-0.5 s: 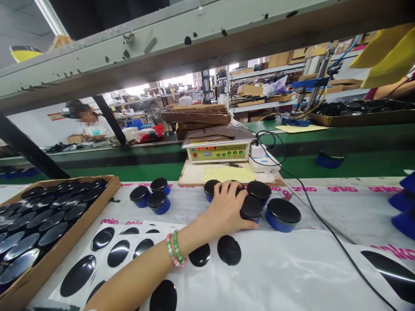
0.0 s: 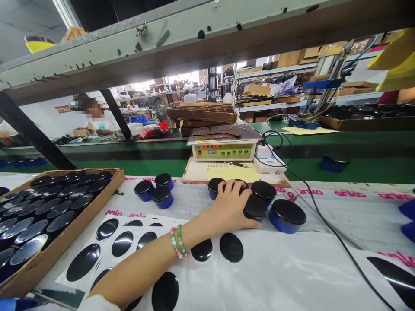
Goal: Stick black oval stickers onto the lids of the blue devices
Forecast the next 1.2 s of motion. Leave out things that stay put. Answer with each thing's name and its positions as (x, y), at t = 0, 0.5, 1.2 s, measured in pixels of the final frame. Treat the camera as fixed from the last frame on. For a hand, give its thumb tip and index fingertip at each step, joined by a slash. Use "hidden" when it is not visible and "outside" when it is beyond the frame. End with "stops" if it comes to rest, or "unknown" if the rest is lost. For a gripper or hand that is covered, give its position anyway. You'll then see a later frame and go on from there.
blue device with black lid: (255, 209) (265, 210) (262, 217)
blue device with black lid: (263, 193) (263, 193) (271, 179)
black test cable: hidden (318, 189) (346, 232)
left hand: (265, 227)/(255, 194) (274, 235)/(266, 197) (256, 197)/(249, 174)

